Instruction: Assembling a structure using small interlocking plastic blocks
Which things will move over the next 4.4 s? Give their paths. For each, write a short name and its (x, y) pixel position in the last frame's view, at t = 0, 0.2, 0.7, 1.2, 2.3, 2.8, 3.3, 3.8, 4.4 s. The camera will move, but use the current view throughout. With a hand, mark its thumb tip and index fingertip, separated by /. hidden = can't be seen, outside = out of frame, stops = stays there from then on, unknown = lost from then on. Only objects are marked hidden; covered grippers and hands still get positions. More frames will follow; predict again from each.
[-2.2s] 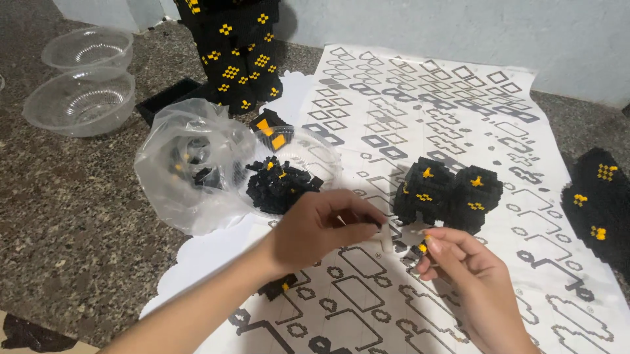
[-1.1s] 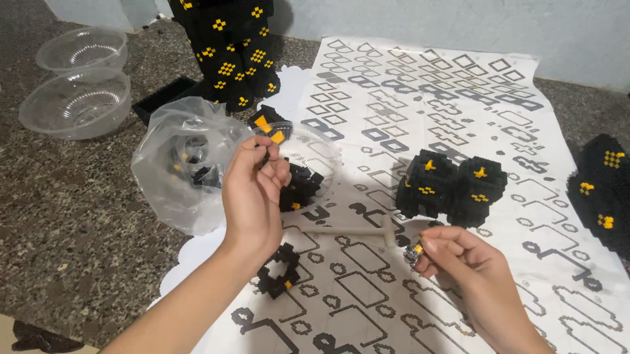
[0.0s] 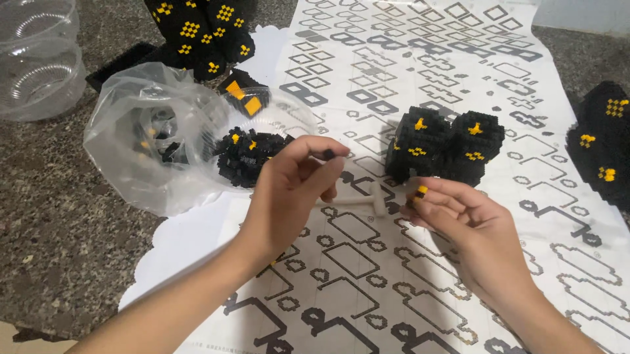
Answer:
small black and yellow block assembly: (416, 194) (418, 194) (411, 201) (405, 207) (403, 214) (402, 215) (401, 215) (402, 218) (393, 235)
tiny black block: (328, 155) (348, 169) (371, 193) (385, 213) (385, 220) (385, 220) (385, 219) (386, 220) hidden
left hand: (340, 163)/(347, 159) (356, 178)/(358, 165) (366, 200)/(372, 188) (383, 225)/(387, 206) (381, 228)/(385, 216) (380, 227)/(384, 215) (381, 225)/(383, 217) (379, 224)/(381, 218) (334, 202)/(366, 187)
right hand: (424, 208)/(420, 183) (426, 209)/(423, 184) (420, 218)/(419, 190) (417, 223)/(418, 192) (411, 230)/(410, 200) (409, 230)/(409, 204) (404, 234)/(403, 204) (405, 240)/(405, 208) (404, 240)/(412, 233)

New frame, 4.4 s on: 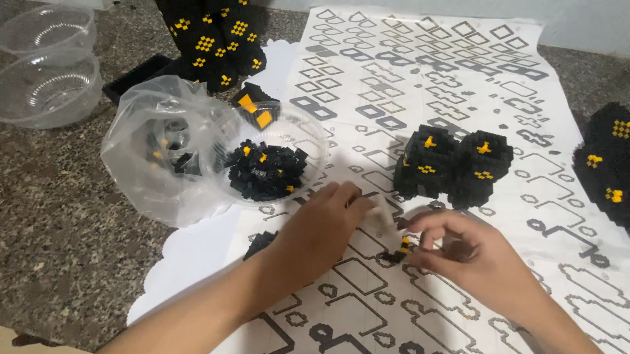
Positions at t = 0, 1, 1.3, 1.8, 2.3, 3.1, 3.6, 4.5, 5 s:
small black and yellow block assembly: (399, 252) (396, 260) (396, 262) (393, 262) (390, 262) (393, 264) (392, 261) stops
small white plastic mallet: (380, 218) (409, 240) (403, 252) (399, 256) (393, 244) (412, 246) (413, 238) (388, 261) (407, 243)
left hand: (341, 217)/(373, 203) (383, 248)/(418, 236) (366, 254)/(406, 248) (377, 259)/(398, 256) (377, 242)/(399, 243) (390, 250)/(410, 241) (393, 241)/(413, 230) (371, 260)/(379, 260) (386, 246)/(407, 250)
right hand: (410, 257)/(417, 250) (417, 257)/(404, 236) (416, 257)/(403, 233) (416, 256)/(404, 234) (415, 256)/(402, 232) (418, 255)/(404, 231) (411, 260)/(403, 218) (412, 255)/(400, 227) (415, 251)/(399, 225)

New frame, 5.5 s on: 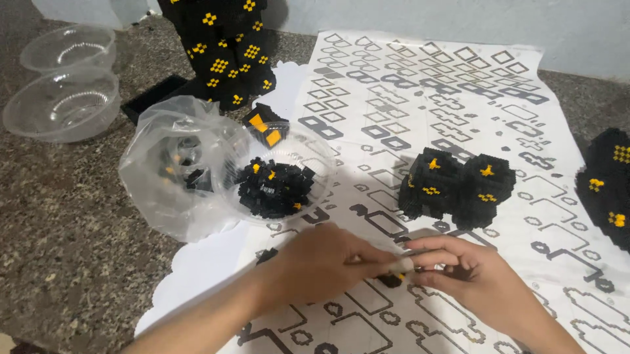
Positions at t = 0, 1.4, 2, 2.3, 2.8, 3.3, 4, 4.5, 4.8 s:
small black and yellow block assembly: (393, 279) (394, 277) (393, 277) (395, 288) (402, 287) stops
small white plastic mallet: (399, 265) (390, 252) stops
left hand: (401, 262)/(403, 266) (270, 188)/(273, 156) (265, 187)/(279, 168) (294, 167)/(299, 155) (371, 276)/(397, 280) (387, 279)/(392, 280) (375, 278)/(388, 285) (385, 282)/(393, 284) (387, 283)/(395, 285)
right hand: (418, 276)/(405, 246) (396, 288)/(390, 270) (396, 289)/(391, 272) (398, 300)/(395, 283) (405, 294)/(401, 280) (405, 296)/(409, 284) stops

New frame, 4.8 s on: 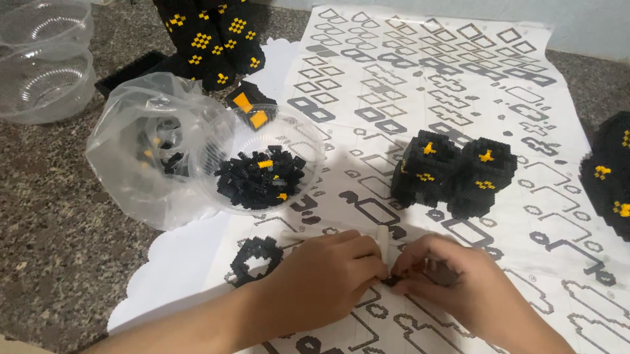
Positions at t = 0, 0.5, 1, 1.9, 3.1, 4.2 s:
small white plastic mallet: (381, 241) (381, 241) (381, 241) (380, 245) (398, 274) (376, 254)
tiny black block: (385, 279) hidden hidden (374, 276) hidden (373, 275)
left hand: (375, 275)/(384, 277) (367, 279)/(383, 284) (370, 282)/(388, 281) (367, 250)/(372, 236) (385, 276)/(396, 272) (370, 265)/(374, 252)

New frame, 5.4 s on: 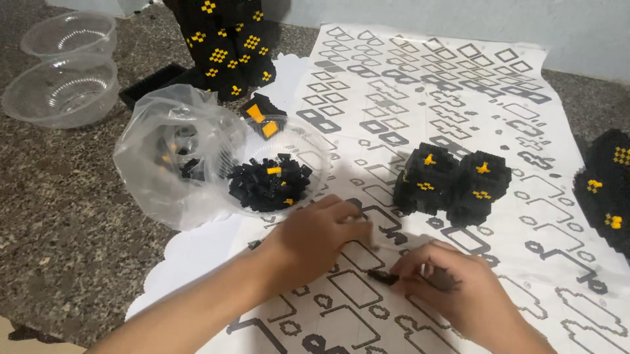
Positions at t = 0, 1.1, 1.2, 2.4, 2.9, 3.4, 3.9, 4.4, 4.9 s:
small black and yellow block assembly: (387, 278) (407, 261) (408, 259) (409, 257) (413, 253) (415, 253) (416, 262) (417, 264) (422, 257)
left hand: (324, 231)/(367, 239) (386, 268)/(394, 258) (386, 267)/(395, 259) (385, 267)/(393, 260) (386, 278)/(388, 252) (379, 261)/(382, 247) stops
right hand: (396, 291)/(401, 278) (405, 276)/(401, 251) (406, 274)/(404, 249) (432, 257)/(426, 246) (430, 262)/(424, 233) (430, 262)/(427, 235) (413, 283)/(428, 244) (415, 282)/(432, 254) (419, 272)/(432, 244)

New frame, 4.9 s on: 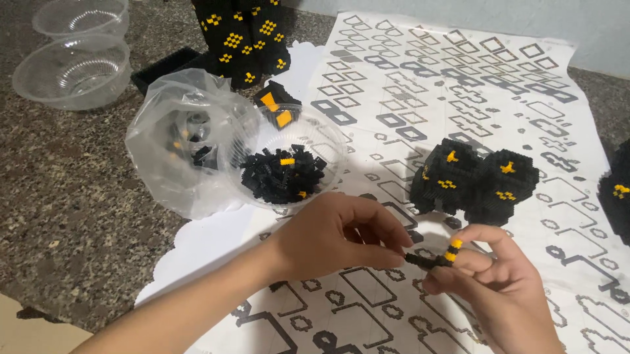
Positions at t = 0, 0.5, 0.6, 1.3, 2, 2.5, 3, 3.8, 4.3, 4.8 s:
small black and yellow block assembly: (443, 258) (441, 257) (439, 254) (445, 239) (437, 241) stops
left hand: (400, 263)/(406, 247) (405, 263)/(408, 252) (405, 262)/(406, 251) (275, 193)/(303, 159) (258, 184)/(287, 161) (265, 184)/(290, 151) (286, 189)/(306, 154) (285, 189)/(293, 134) (269, 189)/(301, 132) (254, 177)/(293, 157)
right hand: (437, 273)/(452, 244) (432, 270)/(425, 251) (434, 266)/(424, 245) (444, 250)/(436, 248) (439, 252)/(424, 236) (438, 252)/(425, 233) (440, 254)/(426, 235) (435, 254)/(422, 235) (440, 250)/(424, 234) (435, 254)/(422, 235)

